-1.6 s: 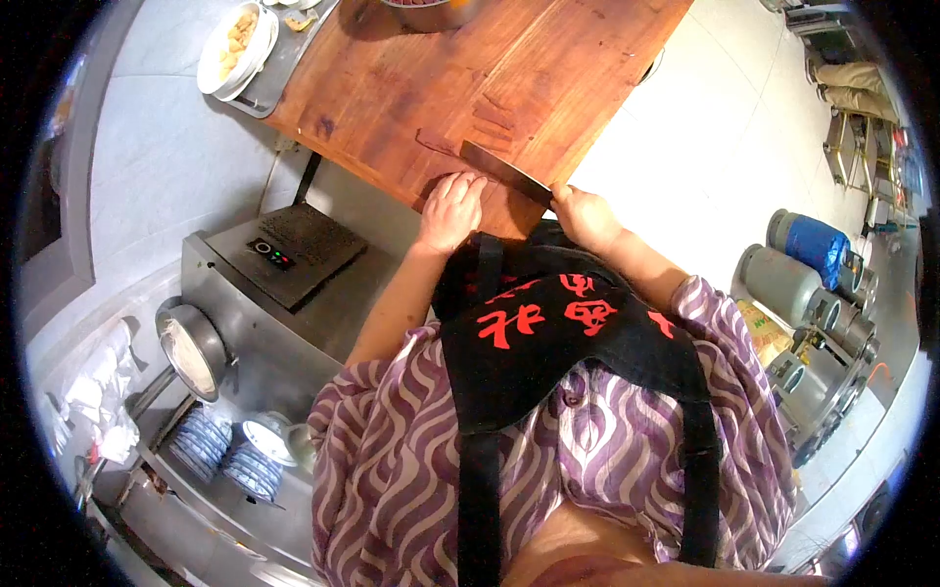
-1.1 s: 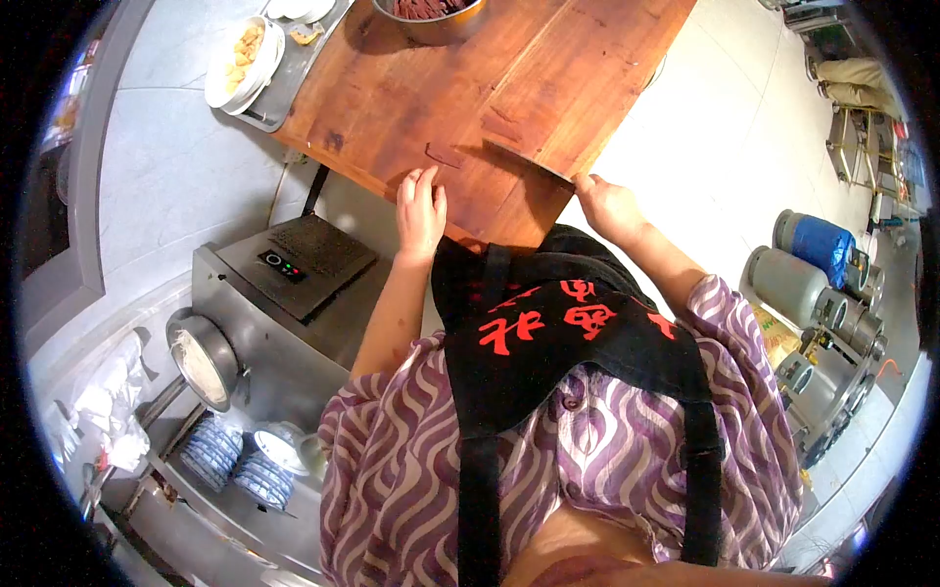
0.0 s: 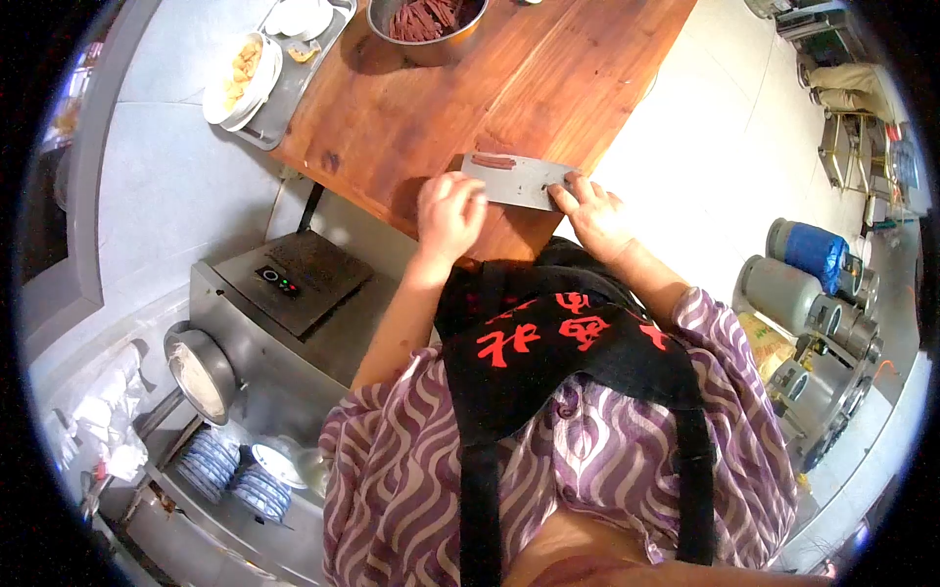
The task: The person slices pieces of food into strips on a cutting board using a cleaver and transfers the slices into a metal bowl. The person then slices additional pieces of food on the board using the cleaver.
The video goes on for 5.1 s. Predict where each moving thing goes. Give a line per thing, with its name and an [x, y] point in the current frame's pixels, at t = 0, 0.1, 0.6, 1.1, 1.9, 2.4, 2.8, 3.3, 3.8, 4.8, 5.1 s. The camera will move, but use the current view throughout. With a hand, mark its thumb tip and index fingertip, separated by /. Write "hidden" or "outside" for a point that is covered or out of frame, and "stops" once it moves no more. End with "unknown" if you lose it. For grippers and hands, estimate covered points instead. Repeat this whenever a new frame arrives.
steel cleaver: [517, 182] [523, 182] [517, 176] [504, 183] [502, 185] [494, 190] [496, 190] [498, 186] [488, 213] [520, 234] [559, 247]
dark reddish-brown food slice: [492, 161] [495, 164] [472, 187] [481, 194] [481, 195] [480, 198] [479, 199] [479, 202] [460, 218] [470, 209] [473, 207]
left hand: [478, 196]/[478, 184] [503, 192]/[498, 172] [443, 199]/[441, 183] [479, 201]/[477, 189] [479, 203]/[475, 193] [473, 206]/[469, 205] [474, 206]/[471, 202] [472, 210]/[474, 197] [429, 209]/[422, 199] [499, 206]/[455, 170] [482, 220]/[460, 186]
right hand: [570, 207]/[555, 187] [570, 207]/[555, 186] [571, 215]/[557, 198] [557, 221]/[548, 201] [558, 222]/[553, 211] [553, 225]/[545, 212] [553, 226]/[545, 210] [550, 221]/[547, 209] [552, 236]/[542, 219] [552, 264]/[534, 249] [614, 276]/[599, 260]

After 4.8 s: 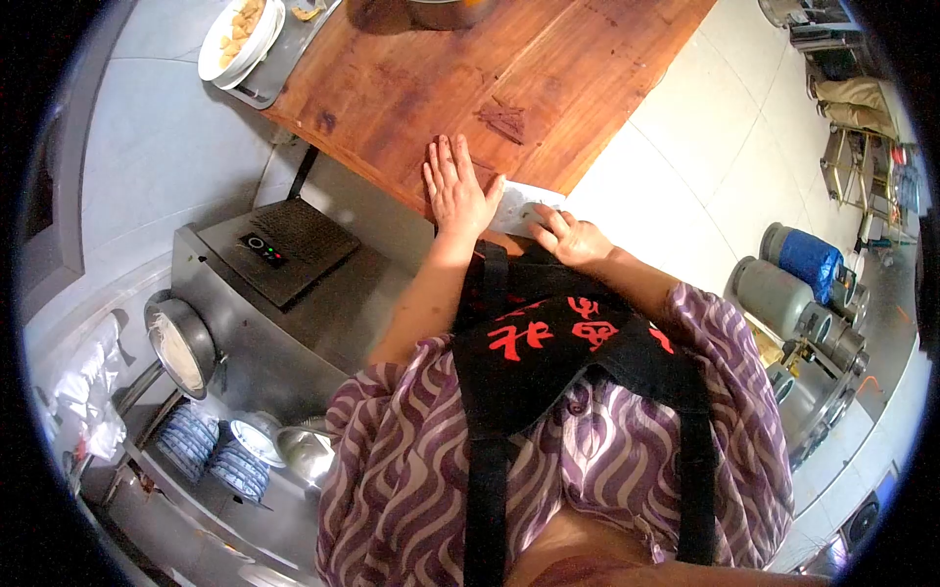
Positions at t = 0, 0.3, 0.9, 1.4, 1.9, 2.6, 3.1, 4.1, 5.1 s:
steel cleaver: [521, 208] [561, 225] [516, 155] [498, 169] [494, 167] [494, 168] [490, 168] [478, 178] [489, 172]
dark reddish-brown food slice: [471, 178] [474, 175] [480, 177] [481, 178] [482, 178] [478, 190] [479, 190] stops
left hand: [502, 177]/[458, 135] [483, 190]/[462, 152] [477, 188]/[476, 165] [479, 188]/[470, 172] [479, 188]/[473, 168] [468, 200]/[466, 174] [473, 204]/[470, 176] [472, 205]/[469, 180] [466, 215]/[465, 189]
right hand: [553, 242]/[535, 225] [617, 260]/[603, 241] [568, 203]/[565, 190] [559, 209]/[550, 195] [551, 206]/[548, 195] [557, 196]/[550, 184] [559, 195]/[549, 182] [546, 200]/[540, 190] [549, 199]/[546, 191]

